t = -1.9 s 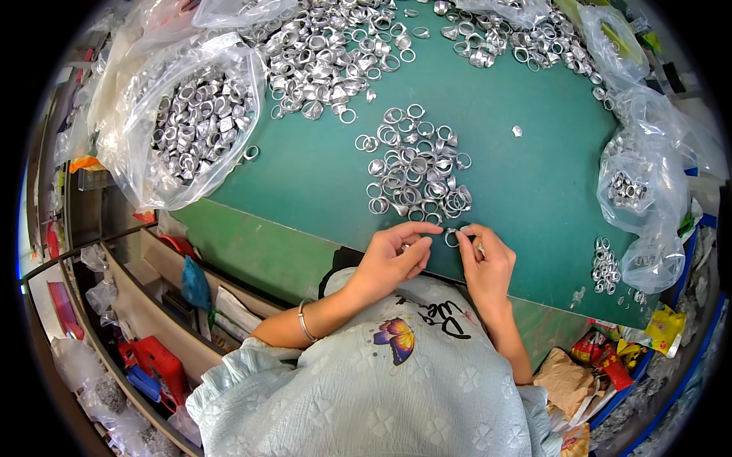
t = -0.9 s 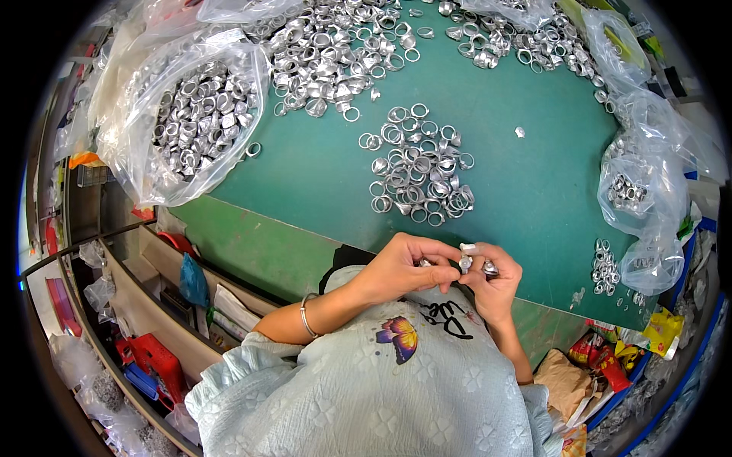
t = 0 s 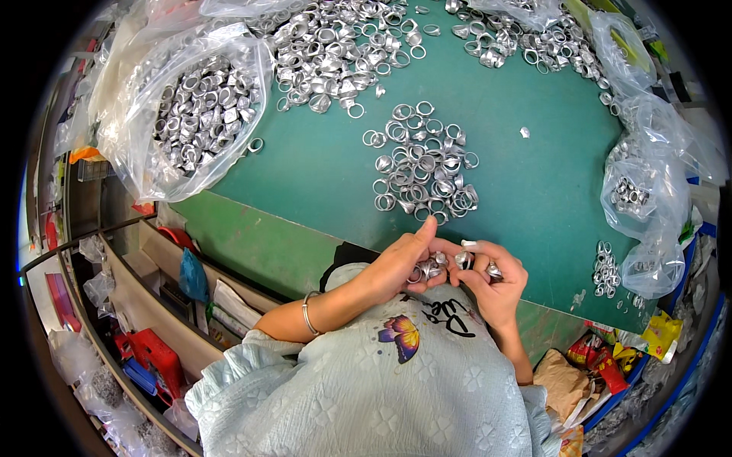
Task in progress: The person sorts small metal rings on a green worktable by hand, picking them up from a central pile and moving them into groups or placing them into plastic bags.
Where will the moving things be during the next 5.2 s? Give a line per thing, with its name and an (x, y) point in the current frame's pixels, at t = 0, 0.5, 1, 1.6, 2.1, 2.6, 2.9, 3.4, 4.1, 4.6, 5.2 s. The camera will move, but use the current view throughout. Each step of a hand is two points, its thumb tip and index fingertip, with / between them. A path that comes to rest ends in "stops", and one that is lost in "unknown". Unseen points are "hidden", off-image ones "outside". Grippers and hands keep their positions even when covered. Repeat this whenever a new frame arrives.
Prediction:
large handful of silver rings: (428, 267) (427, 272) (428, 251) (425, 265) (403, 242) (410, 240) (422, 239) (426, 254) (411, 237) (424, 252) (418, 260)
small handful of silver rings: (493, 272) (485, 269) (477, 266) (480, 273) (491, 233) (503, 236) (500, 256) (499, 262) (484, 254) (479, 276) (479, 276)
silver ring: (469, 194) (469, 194) (475, 247) (470, 265) hidden hidden hidden hidden hidden hidden hidden
silver ring: hidden hidden (467, 200) (467, 200) (467, 200) (478, 206) (470, 231) (470, 247) hidden hidden hidden
silver ring: hidden hidden hidden hidden (467, 204) (467, 204) (467, 204) (467, 204) (470, 225) (466, 248) hidden
left hand: (426, 213)/(462, 263) (450, 243)/(465, 254) (462, 261)/(470, 239) (456, 267)/(470, 252) (434, 242)/(442, 231) (440, 239)/(448, 230) (457, 244)/(465, 223) (458, 254)/(466, 236) (439, 236)/(451, 226) (461, 264)/(470, 230) (431, 229)/(447, 251)
right hand: (453, 270)/(464, 246) (479, 201)/(485, 195) (493, 240)/(477, 245) (486, 256)/(472, 247) (467, 217)/(480, 195) (484, 216)/(489, 211) (475, 240)/(479, 234) (469, 256)/(473, 237) (480, 220)/(476, 229) (475, 239)/(466, 254) (479, 217)/(486, 209)

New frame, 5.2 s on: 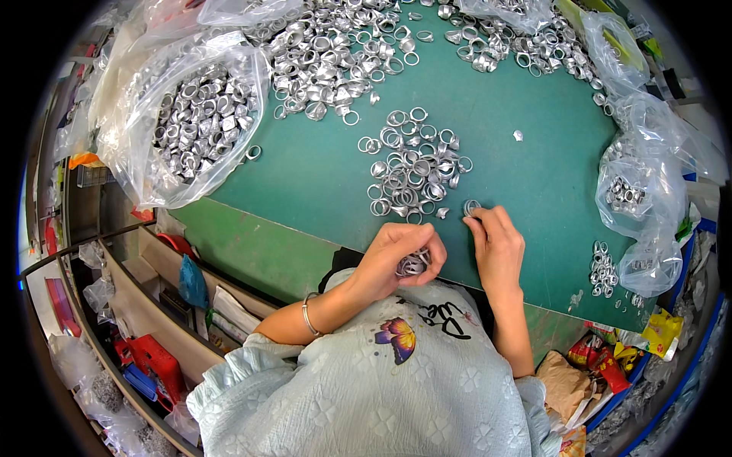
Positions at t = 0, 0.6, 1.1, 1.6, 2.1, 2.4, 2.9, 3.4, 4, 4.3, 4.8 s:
large handful of silver rings: (413, 264) (423, 251) (420, 247) (422, 264) (421, 263) (430, 270) (424, 263) (425, 262) (426, 253) (427, 255) (408, 254)
small handful of silver rings: (473, 279) (473, 279) (487, 273) (487, 275) (495, 270) (478, 263) (503, 266) (489, 267) (493, 267) (490, 265) (487, 263)
silver ring: (470, 208) (455, 244) (457, 247) (458, 254) (440, 255) (443, 270) hidden hidden hidden hidden hidden
silver ring: (476, 207) hidden hidden (451, 237) (448, 227) (460, 245) (480, 247) (464, 252) (470, 260) (473, 262) hidden
left hand: (425, 233)/(442, 254) (455, 260)/(462, 228) (450, 252)/(464, 230) (446, 239)/(466, 235) (441, 228)/(461, 233) (449, 244)/(464, 257) (446, 246)/(459, 251) (451, 251)/(462, 256) (458, 261)/(464, 254) (455, 261)/(462, 255) (435, 259)/(443, 258)
right hand: (473, 220)/(480, 212) (473, 247)/(461, 251) (456, 264)/(459, 253) (458, 268)/(460, 258) (467, 262)/(471, 240) (451, 253)/(454, 230) (479, 249)/(478, 236) (461, 263)/(464, 241) (468, 263)/(472, 243) (468, 264)/(473, 245) (442, 217)/(454, 207)

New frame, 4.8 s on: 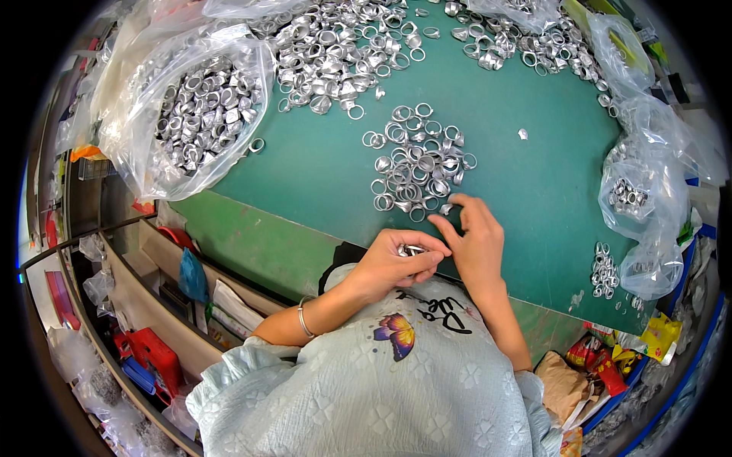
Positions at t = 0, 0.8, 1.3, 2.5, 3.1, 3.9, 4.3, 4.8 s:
large handful of silver rings: (411, 250) (415, 243) (411, 242) (407, 233) (418, 240) (411, 246) (410, 226) (406, 237)
small handful of silver rings: (489, 261) (484, 258) (475, 195) (495, 189) (484, 243) (495, 186) (479, 237) (478, 244)
silver ring: (445, 208) (481, 238) hidden hidden hidden hidden hidden hidden
silver ring: (468, 161) (468, 161) (466, 162) (464, 169) (455, 229) hidden hidden hidden
silver ring: hidden hidden hidden hidden hidden hidden (459, 206) (437, 222)
left hand: (437, 255)/(446, 255) (448, 250)/(453, 226) (440, 248)/(447, 227) (439, 236)/(446, 211) (451, 247)/(460, 218) (431, 224)/(440, 233) (440, 230)/(446, 199) (436, 234)/(448, 218)
right hand: (445, 214)/(458, 203) (492, 219)/(481, 235) (462, 179)/(468, 172) (470, 180)/(472, 176) (459, 238)/(458, 232) (474, 170)/(478, 164) (477, 194)/(464, 206) (477, 203)/(458, 208)

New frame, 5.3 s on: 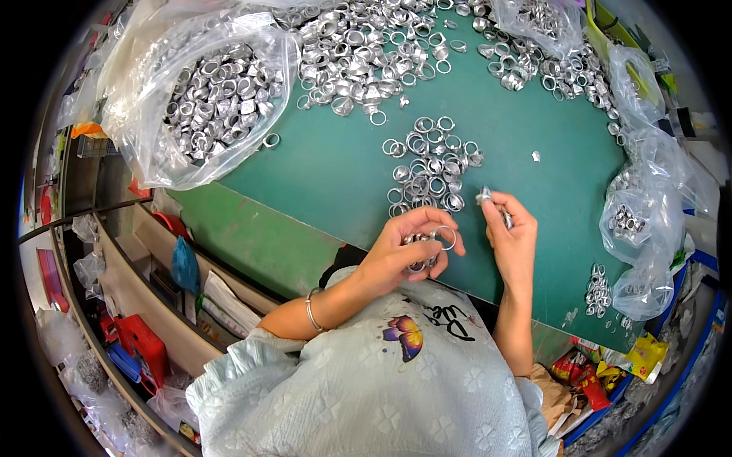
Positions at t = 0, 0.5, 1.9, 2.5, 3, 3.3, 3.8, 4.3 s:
large handful of silver rings: (420, 252) (433, 247) (428, 250) (429, 261) (430, 259) (432, 264) (431, 264) (420, 235)
small handful of silver rings: (506, 217) (503, 238) (504, 263) (498, 269) (492, 273) (489, 276) (491, 266) (531, 256)
silver ring: (444, 238) (457, 236) (465, 234) (465, 254) (467, 238) (465, 235) (473, 251) (518, 237)
silver ring: (484, 198) (488, 208) (484, 242) (475, 251) (477, 255) (449, 258) hidden hidden
left hand: (443, 247)/(458, 229) (459, 250)/(467, 225) (451, 228)/(459, 239) (456, 244)/(460, 259) (455, 239)/(465, 246) (453, 230)/(465, 238) (460, 250)/(470, 254) (447, 229)/(451, 223)
right hand: (483, 204)/(482, 201) (489, 218)/(492, 213) (485, 249)/(478, 246) (479, 261)/(480, 253) (480, 261)/(479, 256) (476, 266)/(472, 256) (460, 265)/(469, 233) (512, 245)/(511, 223)

